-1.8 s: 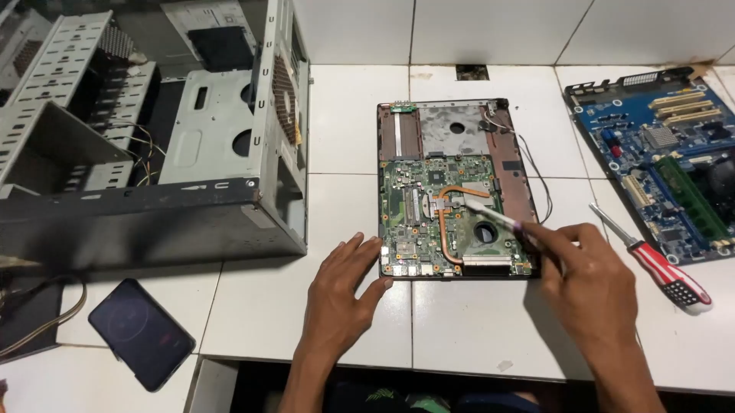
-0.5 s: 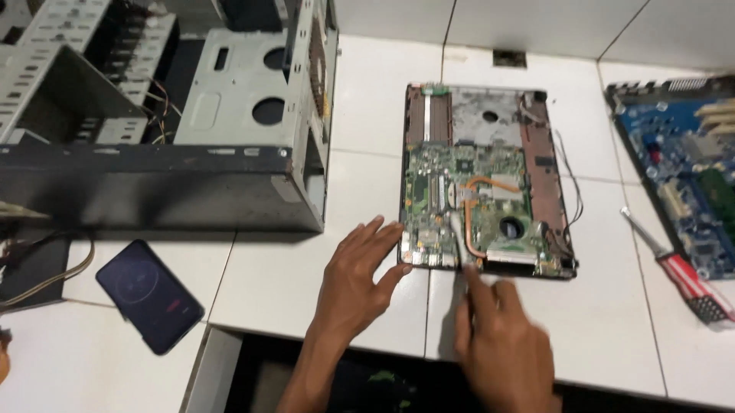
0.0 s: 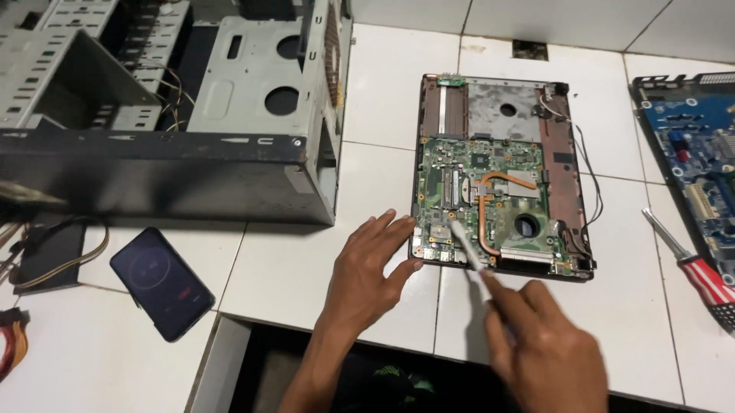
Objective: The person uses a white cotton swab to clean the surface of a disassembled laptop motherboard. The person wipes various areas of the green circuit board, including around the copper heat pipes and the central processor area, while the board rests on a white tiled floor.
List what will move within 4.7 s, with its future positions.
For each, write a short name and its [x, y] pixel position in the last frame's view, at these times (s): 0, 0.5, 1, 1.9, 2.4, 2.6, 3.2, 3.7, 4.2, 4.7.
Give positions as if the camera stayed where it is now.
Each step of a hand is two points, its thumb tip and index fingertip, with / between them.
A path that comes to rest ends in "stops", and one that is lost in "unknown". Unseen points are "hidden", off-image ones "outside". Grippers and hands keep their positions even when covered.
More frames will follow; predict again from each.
white and purple toothbrush: [477, 264] [469, 233] [489, 247] [428, 263] [426, 270] [429, 260] [420, 258] [504, 276] [503, 293] [567, 294]
left hand: [419, 262]/[414, 222] [419, 263]/[414, 224] [418, 262]/[413, 223] [418, 259]/[415, 220] [417, 261]/[414, 221] [418, 261]/[413, 222] [410, 259]/[411, 222] [419, 269]/[423, 228] [433, 268]/[434, 223] [444, 267]/[438, 218]
right hand: [492, 312]/[486, 270] [485, 252]/[480, 234] [504, 268]/[503, 259] [417, 321]/[429, 266] [415, 333]/[429, 276] [419, 312]/[432, 264] [415, 314]/[420, 263] [538, 331]/[515, 283] [533, 326]/[513, 289] [607, 315]/[583, 295]

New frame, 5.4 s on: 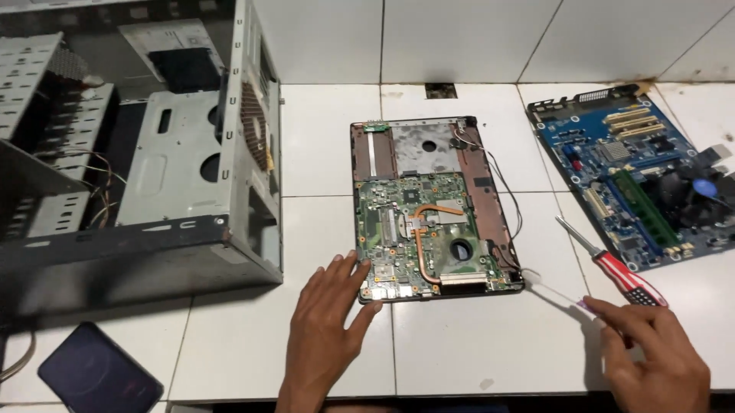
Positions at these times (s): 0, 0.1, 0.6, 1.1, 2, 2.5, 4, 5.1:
white and purple toothbrush: [573, 303] [544, 314] [524, 312] [494, 300] [496, 303] [498, 294] [469, 306] [382, 320]
left hand: [379, 304]/[368, 263] [378, 304]/[368, 264] [437, 301]/[436, 262] [391, 297]/[400, 267] [387, 297]/[368, 253] [383, 302]/[368, 254] [381, 297]/[364, 250] [362, 305]/[345, 243]
right hand: [614, 326]/[592, 297] [572, 335]/[562, 310] [547, 325]/[535, 309] [516, 313]/[506, 294] [520, 311]/[513, 297] [520, 305]/[511, 289] [493, 314]/[481, 305] [395, 362]/[384, 336]

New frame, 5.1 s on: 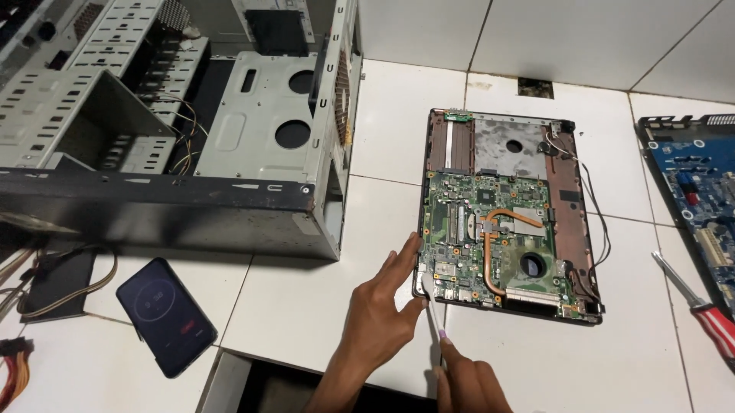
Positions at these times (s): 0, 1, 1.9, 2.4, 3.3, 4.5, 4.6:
white and purple toothbrush: [439, 324] [434, 262] [460, 235] [481, 215] [498, 269] [460, 247] [458, 271]
right hand: [445, 369]/[438, 341] [429, 297]/[435, 269] [452, 274]/[461, 248] [479, 238]/[478, 238] [513, 307]/[509, 284] [456, 283]/[462, 256] [451, 309]/[458, 278]

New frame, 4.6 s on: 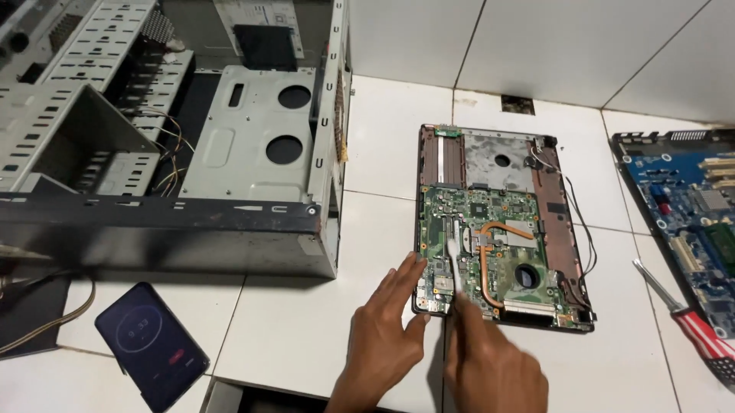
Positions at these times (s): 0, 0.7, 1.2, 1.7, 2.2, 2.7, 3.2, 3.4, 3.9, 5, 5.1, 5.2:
white and purple toothbrush: [458, 286] [480, 324] [509, 340] [498, 317] [481, 316] [512, 304] [468, 319] [467, 309] [481, 281] [452, 324] [445, 322] [440, 312]
left hand: [420, 318]/[423, 260] [420, 319]/[423, 266] [420, 319]/[425, 268] [425, 319]/[428, 267] [423, 317]/[418, 256] [422, 319]/[414, 255] [424, 316]/[419, 253] [421, 317]/[416, 254] [425, 320]/[416, 254] [426, 320]/[413, 250] stops
right hand: [453, 324]/[458, 293] [494, 370]/[477, 341] [533, 403]/[519, 343] [558, 367]/[523, 324] [543, 351]/[500, 315] [578, 342]/[532, 298] [471, 370]/[469, 335] [474, 349]/[466, 319] [531, 311]/[492, 280] [466, 349]/[442, 314] [459, 375]/[448, 336] [441, 370]/[444, 318]

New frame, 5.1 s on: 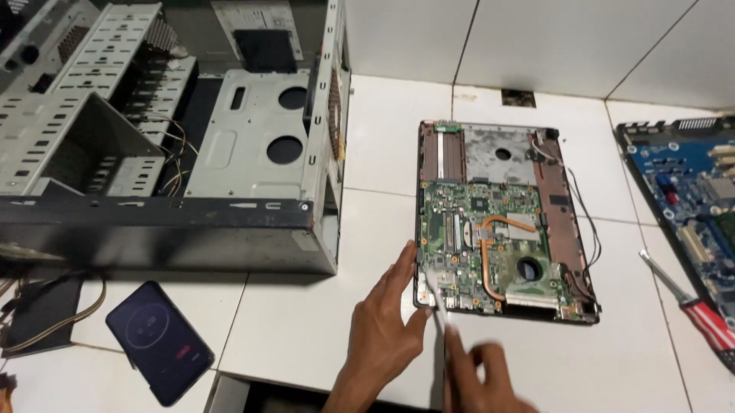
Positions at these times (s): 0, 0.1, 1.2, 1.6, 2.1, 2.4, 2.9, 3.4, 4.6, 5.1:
white and purple toothbrush: [444, 317] [440, 307] [502, 324] [527, 331] [484, 344] [486, 323] [495, 338] [619, 353] [574, 318] [570, 309]
left hand: [424, 313]/[408, 244] [423, 314]/[407, 245] [424, 314]/[411, 247] [425, 311]/[422, 257] stops
right hand: [459, 370]/[448, 331] [441, 365]/[444, 313] [559, 371]/[526, 332] [573, 379]/[539, 332] [478, 395]/[492, 412] [483, 383]/[497, 354] [511, 399]/[508, 336] outside/[635, 356] [596, 387]/[590, 333] unknown

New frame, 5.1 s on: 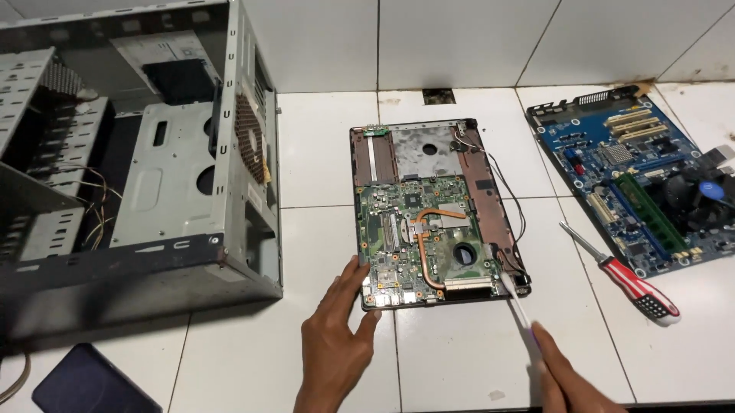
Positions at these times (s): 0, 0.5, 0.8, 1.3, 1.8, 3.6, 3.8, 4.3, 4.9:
white and purple toothbrush: [503, 284] [499, 277] [492, 255] [504, 226] [521, 235] hidden [454, 296] [465, 300] [469, 268]
open laptop base with green motherboard: [435, 213] [435, 213] [435, 213] [435, 213] [435, 213] [454, 259] stops
left hand: [374, 314]/[364, 266] [376, 312]/[366, 264] [376, 313]/[366, 264] [375, 311]/[365, 263] [379, 310]/[372, 271] [422, 328]/[424, 291] stops

